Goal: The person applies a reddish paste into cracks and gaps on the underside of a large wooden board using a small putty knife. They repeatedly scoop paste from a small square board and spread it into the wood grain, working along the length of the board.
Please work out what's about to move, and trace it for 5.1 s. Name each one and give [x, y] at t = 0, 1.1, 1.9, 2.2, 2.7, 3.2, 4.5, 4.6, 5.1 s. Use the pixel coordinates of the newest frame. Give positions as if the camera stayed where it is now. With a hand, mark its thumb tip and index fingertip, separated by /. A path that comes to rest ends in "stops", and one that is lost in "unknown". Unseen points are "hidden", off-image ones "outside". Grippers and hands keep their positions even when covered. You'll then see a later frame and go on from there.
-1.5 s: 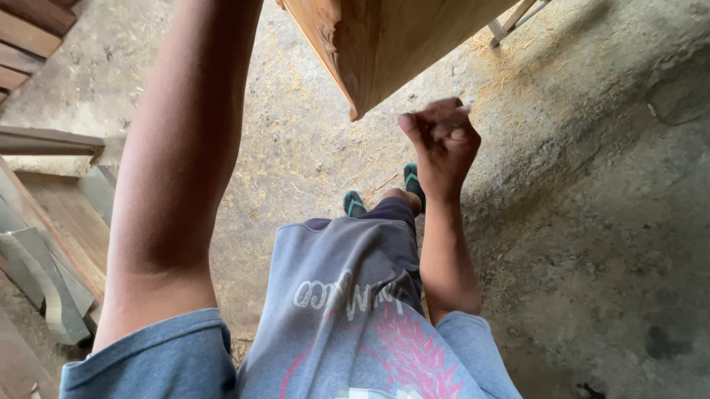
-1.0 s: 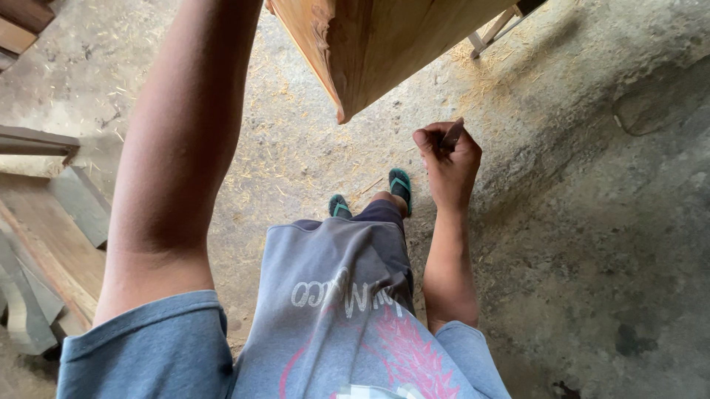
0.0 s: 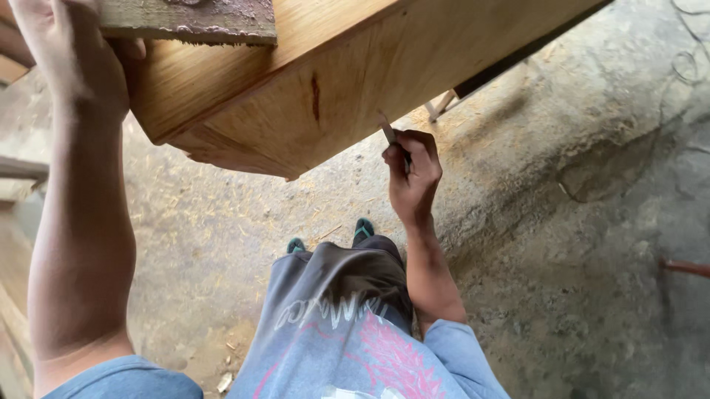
small putty knife: [390, 135] [356, 77] [349, 76] [361, 67] [362, 65] [348, 71] [341, 85] [327, 84] [343, 82]
left hand: outside/[104, 22] outside/[128, 26] outside/[105, 43] outside/[109, 43] outside/[131, 25] outside/[127, 27] outside/[126, 26] outside/[131, 27] outside/[134, 22]
right hand: [390, 146]/[394, 136] [363, 86]/[355, 69] [369, 79]/[357, 66] [371, 82]/[361, 66] [368, 82]/[362, 68] [355, 89]/[354, 71] [338, 98]/[340, 82] [333, 102]/[335, 85] [344, 95]/[340, 78]

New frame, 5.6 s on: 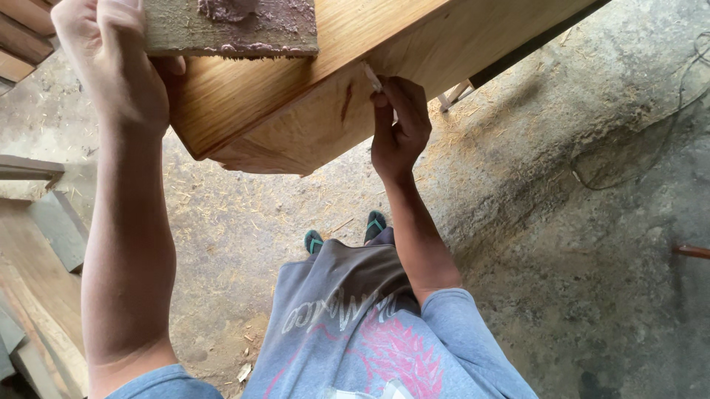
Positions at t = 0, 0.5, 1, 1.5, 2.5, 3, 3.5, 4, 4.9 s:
small putty knife: [376, 85] [355, 92] [350, 99] [355, 97] [470, 264] [503, 242] [490, 212] [489, 241] [614, 203]
small square board with reddish paste: [230, 22] [233, 16] [236, 16] [233, 5] [199, 6] [227, 236] [241, 357] [301, 287] [380, 190]
left hand: outside/[165, 54] outside/[170, 44] outside/[175, 34] outside/[171, 40] [130, 38]/[158, 61] [234, 230]/[220, 231] [274, 358]/[265, 348] [321, 274]/[306, 291] [386, 188]/[372, 204]
right hand: [377, 98]/[375, 86] [362, 105]/[359, 92] [358, 113]/[353, 96] [365, 106]/[361, 90] [473, 226]/[469, 236] [484, 226]/[479, 236] [473, 204]/[473, 214] [475, 212]/[472, 222] [616, 164]/[609, 168]

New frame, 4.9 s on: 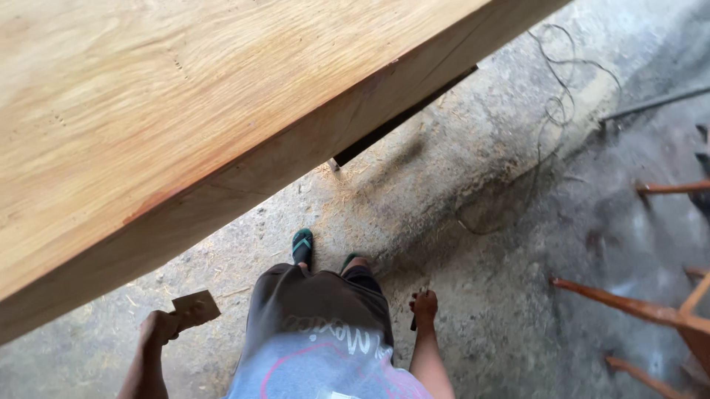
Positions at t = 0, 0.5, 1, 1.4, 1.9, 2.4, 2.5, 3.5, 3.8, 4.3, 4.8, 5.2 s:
small putty knife: [416, 314] [445, 212] [421, 94] [404, 90] [316, 194] [287, 235] [295, 248] [321, 177] [301, 146] [321, 145] [325, 135] [324, 138]
small square board with reddish paste: [195, 309] [261, 396] outside outside [191, 366] [236, 315] [241, 303] [235, 300] [236, 310] [234, 316] stops
left hand: [202, 307]/[186, 326] [267, 381]/outside outside outside [183, 384]/[197, 383] [231, 346]/[236, 343] [237, 342]/[240, 339] [229, 331]/[235, 328] [232, 341]/[239, 342] [232, 347]/[237, 343] stops
right hand: [418, 275]/[415, 276] [442, 206]/[438, 214] [427, 116]/[431, 103] [396, 117]/[401, 102] [324, 200]/[326, 192] [301, 237]/[290, 232] [308, 249]/[296, 245] [324, 178]/[324, 175] [312, 156]/[303, 153] [327, 149]/[311, 145] [334, 142]/[314, 138] [329, 141]/[310, 139]

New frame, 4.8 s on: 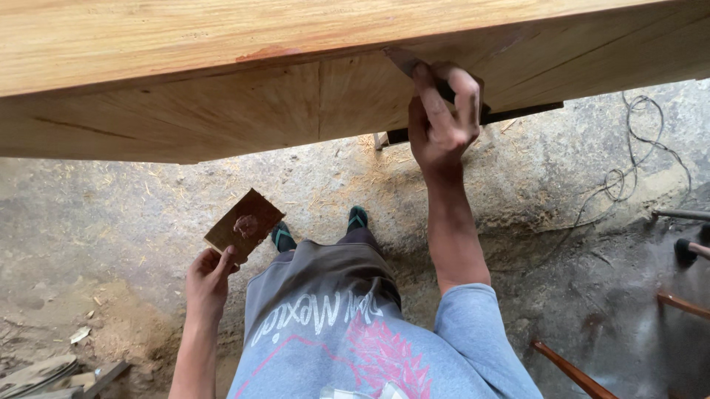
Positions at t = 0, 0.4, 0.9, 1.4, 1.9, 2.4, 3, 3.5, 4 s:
small putty knife: [427, 75] [424, 78] [426, 77] [412, 72] [385, 77] [413, 78] [420, 76] [419, 72] [355, 102]
small square board with reddish paste: [244, 225] [247, 225] [248, 224] [247, 225] [243, 224] [241, 220] [238, 225] [235, 227] [228, 228]
left hand: [231, 248]/[238, 250] [234, 248]/[240, 253] [233, 248]/[240, 249] [232, 248]/[238, 251] [228, 245]/[233, 250] [227, 243]/[232, 246] [224, 249]/[230, 252] [223, 251]/[229, 255] [216, 251]/[223, 255]
right hand: [428, 89]/[420, 70] [423, 87]/[414, 70] [430, 93]/[419, 75] [404, 93]/[410, 77] [375, 95]/[385, 76] [402, 97]/[403, 79] [406, 93]/[405, 83] [407, 90]/[411, 74] [363, 111]/[362, 98]

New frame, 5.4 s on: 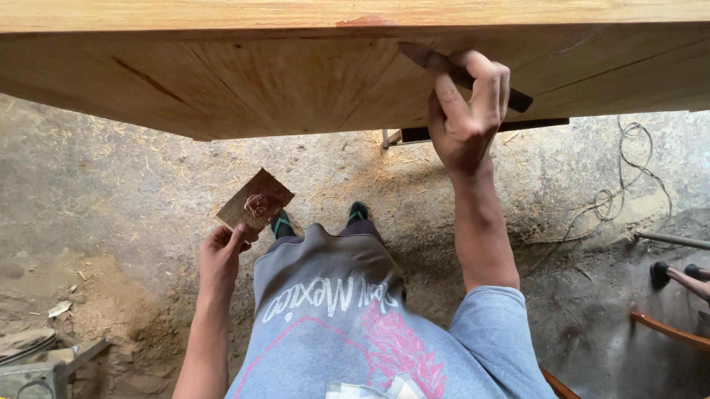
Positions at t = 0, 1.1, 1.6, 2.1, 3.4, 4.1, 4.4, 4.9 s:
small putty knife: [455, 71] [415, 300] [431, 302] [586, 277] [553, 186] [586, 156] [556, 155] [602, 162]
small square board with reddish paste: [255, 204] [250, 200] [303, 181] [385, 192] [451, 172] [448, 189] [450, 190] [437, 177]
left hand: [242, 226]/[247, 229] [236, 215]/[240, 224] [284, 192]/[285, 195] [367, 206]/[365, 206] [444, 176]/[425, 180] [444, 208]/[440, 219] [446, 211]/[444, 219] [424, 198]/[422, 207]
right hand: [444, 78]/[436, 59] [395, 290]/[404, 289] [435, 284]/[428, 282] [588, 273]/[580, 261] [545, 177]/[544, 180] [568, 158]/[568, 160] [543, 165]/[543, 167] [597, 167]/[591, 151]

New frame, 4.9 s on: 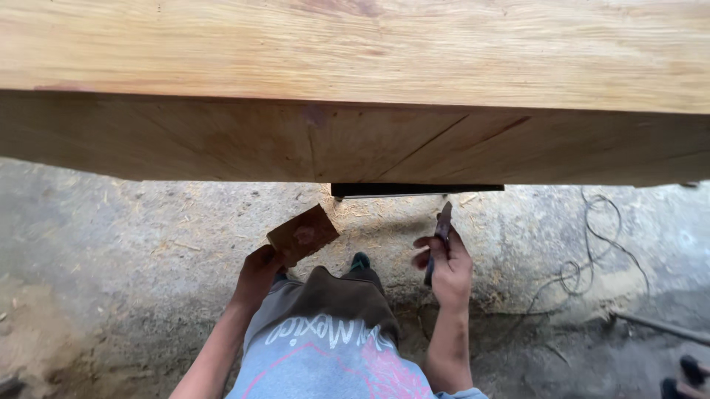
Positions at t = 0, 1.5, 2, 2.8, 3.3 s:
small putty knife: [442, 233] [343, 250] [380, 189] [436, 216] [375, 161]
small square board with reddish paste: [303, 234] [289, 230] [287, 229] [292, 235] [260, 227]
left hand: [284, 254]/[285, 264] [272, 250]/[267, 258] [265, 254]/[268, 255] [272, 254]/[274, 260] [238, 240]/[242, 244]
right hand: [435, 238]/[433, 221] [348, 251]/[342, 239] [385, 201]/[388, 192] [434, 228]/[436, 219] [377, 172]/[382, 165]

